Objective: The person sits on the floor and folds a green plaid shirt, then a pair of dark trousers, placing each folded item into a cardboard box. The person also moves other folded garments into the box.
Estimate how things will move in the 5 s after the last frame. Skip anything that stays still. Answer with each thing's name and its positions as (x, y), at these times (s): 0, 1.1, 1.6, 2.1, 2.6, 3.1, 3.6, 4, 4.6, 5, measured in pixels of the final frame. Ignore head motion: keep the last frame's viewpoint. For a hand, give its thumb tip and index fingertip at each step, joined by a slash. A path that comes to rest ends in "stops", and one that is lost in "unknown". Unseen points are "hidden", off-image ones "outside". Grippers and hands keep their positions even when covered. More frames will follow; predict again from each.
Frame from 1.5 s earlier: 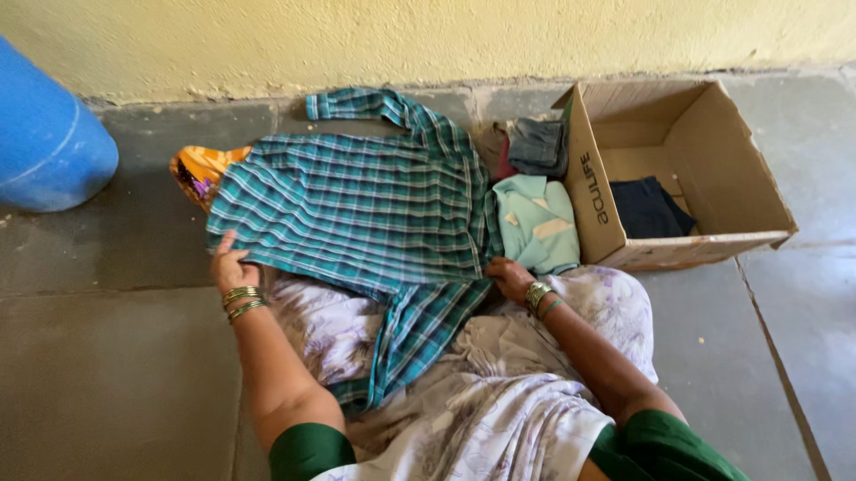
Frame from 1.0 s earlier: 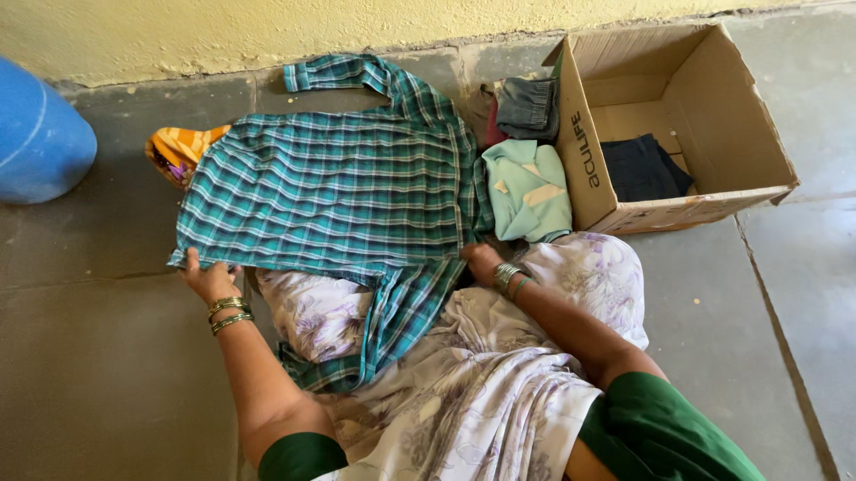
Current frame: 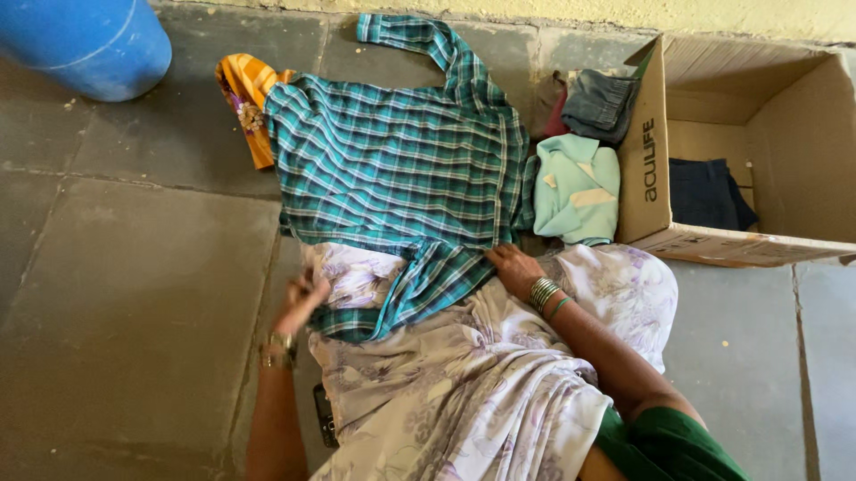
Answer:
green plaid shirt: (399, 171) (400, 177) (405, 178) (400, 175) (399, 177) (410, 170) (420, 155) (400, 154) (404, 147) (392, 144)
left hand: (325, 297)/(305, 282) (237, 283)/(269, 278) (249, 285)/(276, 274) (252, 257)/(290, 249) (267, 263)/(315, 267) (270, 240)/(300, 233) (363, 0)/outside (281, 206)/(258, 223) (292, 209)/(292, 216) (250, 185)/(241, 186)
right hand: (501, 269)/(485, 249) (499, 265)/(494, 254) (503, 272)/(488, 264) (500, 275)/(489, 264) (499, 276)/(482, 260) (499, 273)/(486, 264) (508, 197)/(517, 191) (492, 213)/(501, 205) (524, 196)/(531, 190) (545, 209)/(550, 203)

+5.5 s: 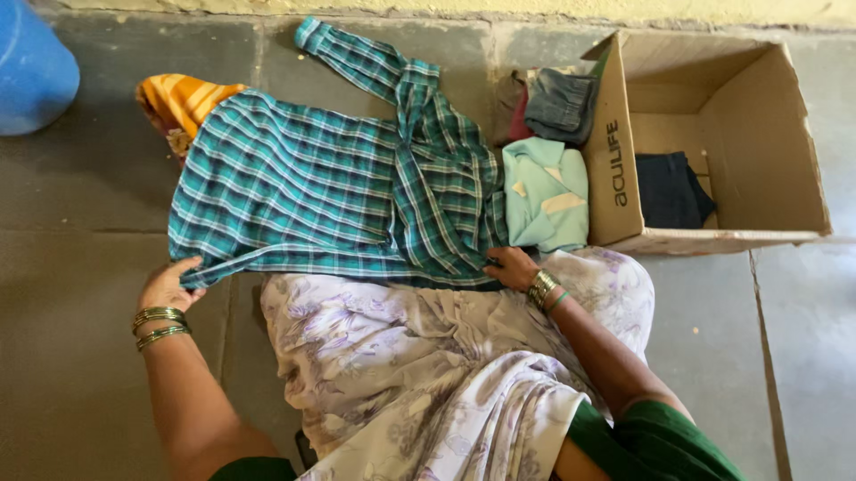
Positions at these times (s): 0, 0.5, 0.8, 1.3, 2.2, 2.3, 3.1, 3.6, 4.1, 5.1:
green plaid shirt: (348, 194) (367, 193) (373, 179) (373, 190) (371, 185) (368, 185) (354, 182) (371, 194) (370, 215) (344, 204)
left hand: (199, 257)/(192, 258) (223, 174)/(215, 184) (275, 195)/(230, 173) (203, 174)/(189, 171) (228, 166)/(223, 163) (210, 162)/(198, 160) (195, 191)/(183, 191) (241, 228)/(211, 215) (229, 275)/(205, 264) (386, 231)/(385, 218)
right hand: (485, 269)/(494, 259) (493, 265)/(503, 256) (493, 271)/(497, 255) (509, 271)/(515, 262) (505, 269)/(505, 257) (503, 268)/(502, 253) (534, 250)/(532, 243) (488, 275)/(504, 275) (492, 290)/(484, 280) (374, 143)/(384, 123)

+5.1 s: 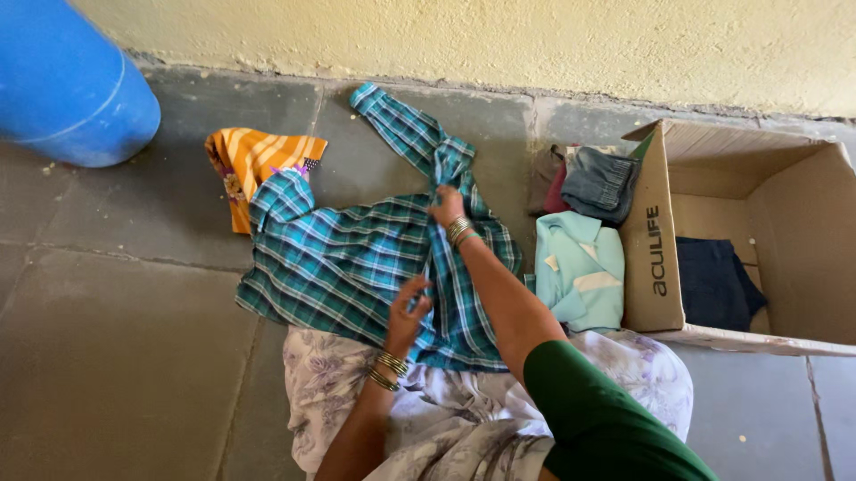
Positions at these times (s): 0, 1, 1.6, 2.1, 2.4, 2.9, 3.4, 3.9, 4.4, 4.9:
green plaid shirt: (388, 265) (404, 284) (391, 283) (396, 264) (400, 266) (389, 264) (381, 278) (383, 288) (390, 289) (395, 290)
left hand: (428, 300)/(428, 285) (303, 281)/(303, 267) (224, 266)/(195, 237) (307, 310)/(300, 299) (438, 341)/(439, 323) (422, 320)/(425, 308) (350, 268)/(376, 263) (422, 281)/(417, 269) (329, 311)/(362, 300) (453, 352)/(452, 337)
right hand: (422, 205)/(433, 185) (469, 290)/(481, 270) (455, 296)/(453, 295) (501, 288)/(497, 275) (508, 260)/(508, 244) (462, 210)/(482, 207) (462, 331)/(434, 328) (491, 314)/(474, 297) (511, 260)/(513, 246) (501, 268)/(497, 242)

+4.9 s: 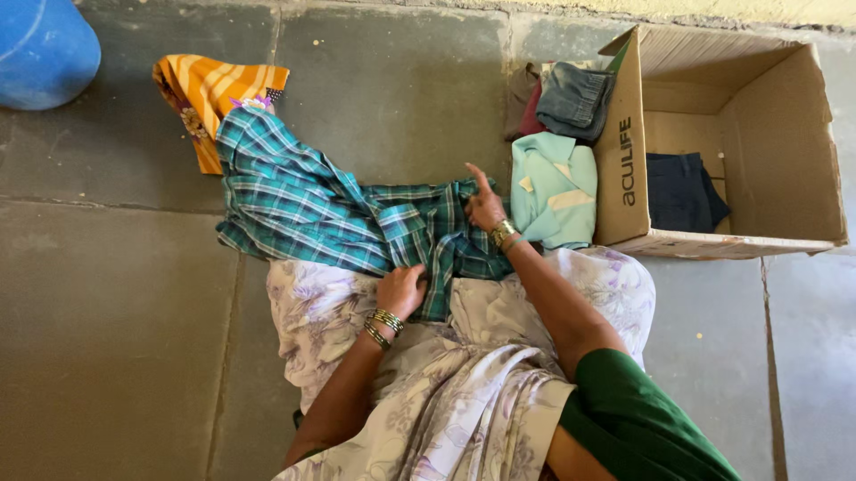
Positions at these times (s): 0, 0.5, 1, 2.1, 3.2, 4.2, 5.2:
green plaid shirt: (368, 224) (361, 223) (368, 225) (376, 226) (382, 224) (363, 252) (387, 225)
left hand: (427, 279)/(425, 265) (414, 283)/(410, 275) (426, 312)/(429, 294) (416, 355)/(415, 327) (408, 336)/(410, 318) (331, 227)/(331, 243) (324, 165)/(322, 162)
right hand: (474, 199)/(468, 173) (460, 186)/(465, 185) (476, 190)/(480, 163) (466, 188)/(470, 184) (482, 204)/(490, 191) (481, 228)/(480, 217) (546, 204)/(557, 194)

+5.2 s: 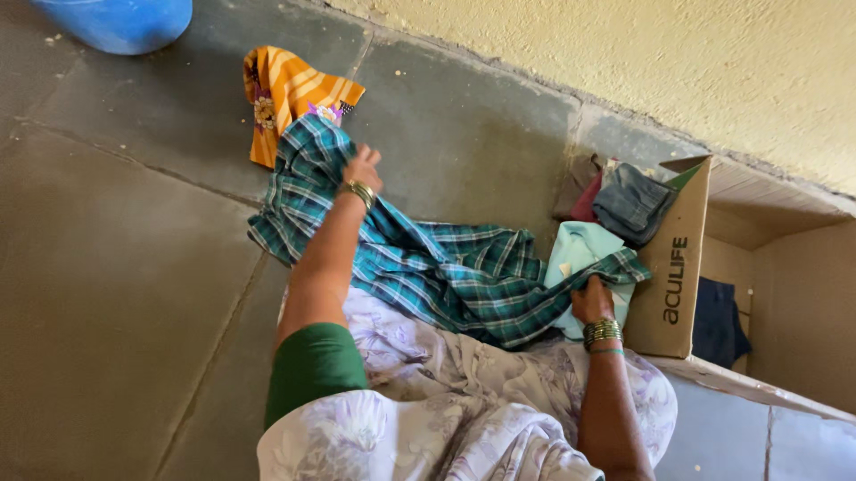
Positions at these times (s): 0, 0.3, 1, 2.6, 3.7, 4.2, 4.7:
green plaid shirt: (408, 265) (424, 267) (416, 254) (378, 253) (350, 231) (333, 230) (335, 235)
left hand: (363, 187)/(361, 184) (289, 153)/(281, 154) (253, 215)/(244, 245) (257, 207)/(265, 205) (205, 172)/(219, 162) (176, 198)/(193, 187) (178, 213)/(192, 206)
right hand: (570, 292)/(583, 285) (567, 292)/(580, 285) (575, 266)/(592, 276) (424, 252)/(445, 209) (503, 266)/(506, 235) (476, 243)/(467, 235) (469, 264)/(473, 259)

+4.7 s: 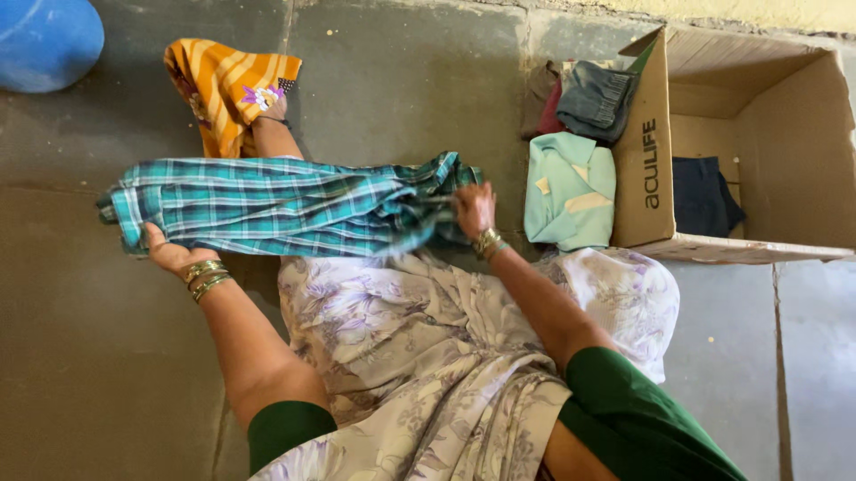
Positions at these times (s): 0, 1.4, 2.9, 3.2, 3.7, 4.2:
green plaid shirt: (308, 208) (341, 188) (422, 208) (425, 199) stops
left hand: (142, 225)/(156, 216) (195, 167)/(207, 144) (382, 231)/(377, 224) (373, 200)/(349, 199) (371, 202)/(363, 191) (361, 193)/(356, 192)
right hand: (450, 205)/(453, 199) (402, 208)/(392, 178) (452, 209)/(431, 186) (500, 202)/(502, 199) (494, 167)/(496, 152) (495, 158)/(497, 131)

